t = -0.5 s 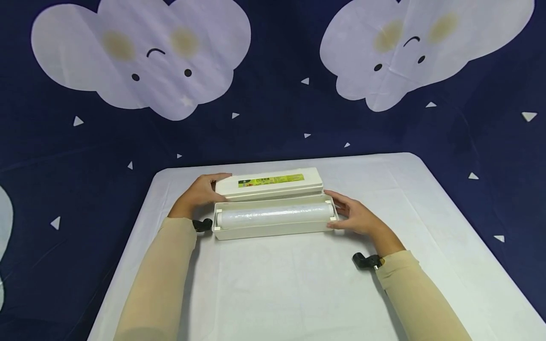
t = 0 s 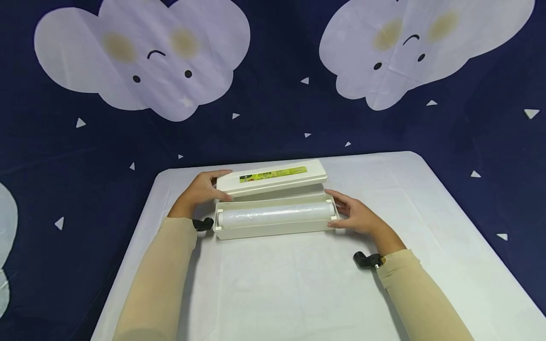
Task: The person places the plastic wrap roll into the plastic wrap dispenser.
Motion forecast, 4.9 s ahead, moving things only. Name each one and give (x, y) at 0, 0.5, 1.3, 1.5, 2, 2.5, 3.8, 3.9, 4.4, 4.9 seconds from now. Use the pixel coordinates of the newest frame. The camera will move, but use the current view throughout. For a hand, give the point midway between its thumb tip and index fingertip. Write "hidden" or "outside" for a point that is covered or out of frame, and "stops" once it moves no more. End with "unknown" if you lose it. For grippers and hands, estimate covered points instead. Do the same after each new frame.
white dispenser lid with yellow-green label: (272, 175) (276, 174) (278, 179) (279, 182) (276, 188) (273, 192) (274, 203) (275, 204) stops
left hand: (233, 185) (234, 184) (233, 188) (232, 190) (228, 195) (225, 198) (226, 211) (226, 212) (226, 215) (227, 216)

